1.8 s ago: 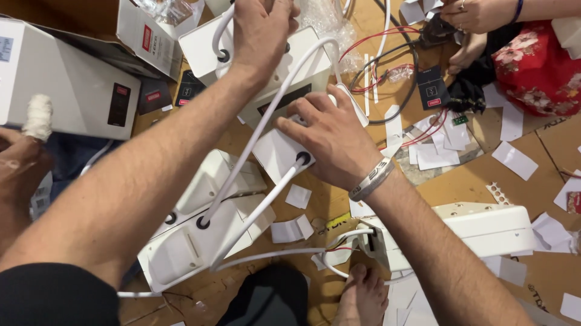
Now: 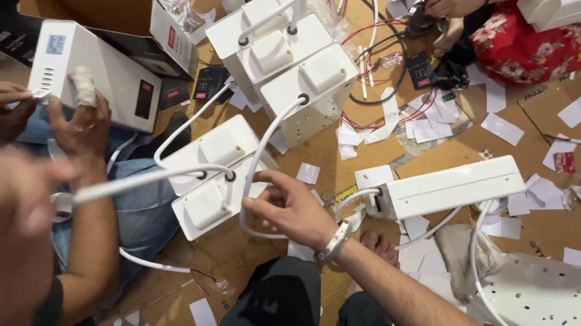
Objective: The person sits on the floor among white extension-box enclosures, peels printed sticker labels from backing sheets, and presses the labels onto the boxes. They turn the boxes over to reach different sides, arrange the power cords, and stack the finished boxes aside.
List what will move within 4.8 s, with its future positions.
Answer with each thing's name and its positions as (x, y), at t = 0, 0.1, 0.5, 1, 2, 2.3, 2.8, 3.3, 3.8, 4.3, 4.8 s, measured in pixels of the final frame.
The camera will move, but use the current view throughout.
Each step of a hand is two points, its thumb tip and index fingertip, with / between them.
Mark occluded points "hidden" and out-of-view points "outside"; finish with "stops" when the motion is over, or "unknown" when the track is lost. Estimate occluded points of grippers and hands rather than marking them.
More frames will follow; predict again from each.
white box enclosure with black label: (449, 188) (449, 188) (449, 188) (449, 188) (449, 188) (446, 212) (452, 210) (455, 212) (453, 214) (443, 218) (400, 215)
white power cord: hidden (132, 196) (177, 265) (233, 275) stops
white power cord: (247, 195) (247, 190) (237, 198) (213, 193) (326, 54) (345, 82) (329, 113) stops
right hand: (248, 201)/(248, 184) (241, 200)/(240, 183) (231, 196)/(231, 201) (237, 150)/(222, 165) (404, 169)/(385, 156) (473, 224)/(492, 186) (435, 238)/(428, 195) (435, 244)/(427, 199) (432, 244)/(423, 203) (464, 253)/(481, 224) (419, 241)/(460, 224)

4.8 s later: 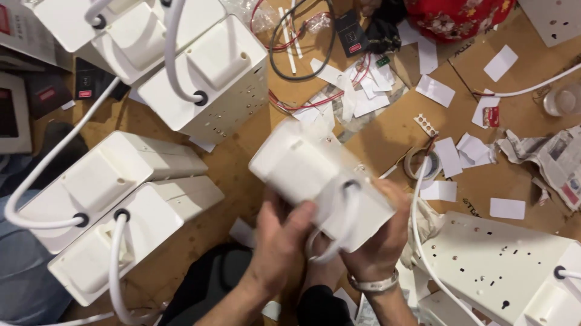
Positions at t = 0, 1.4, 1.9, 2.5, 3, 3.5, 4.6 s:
white box enclosure with black label: (322, 181) (360, 166) (282, 176) (258, 107) (260, 108) (252, 103) (252, 103)
left hand: (307, 203)/(309, 178) (304, 189)/(297, 173) (231, 169)/(276, 159) (209, 152)/(245, 135) (218, 153)/(248, 138) (226, 171)/(257, 162) (241, 255)/(263, 241)
right hand: (340, 206)/(377, 184) (386, 206)/(389, 190) (323, 213)/(335, 155) (300, 118)/(279, 64) (296, 125)/(292, 96) (328, 176)/(312, 168) (414, 299)/(452, 283)

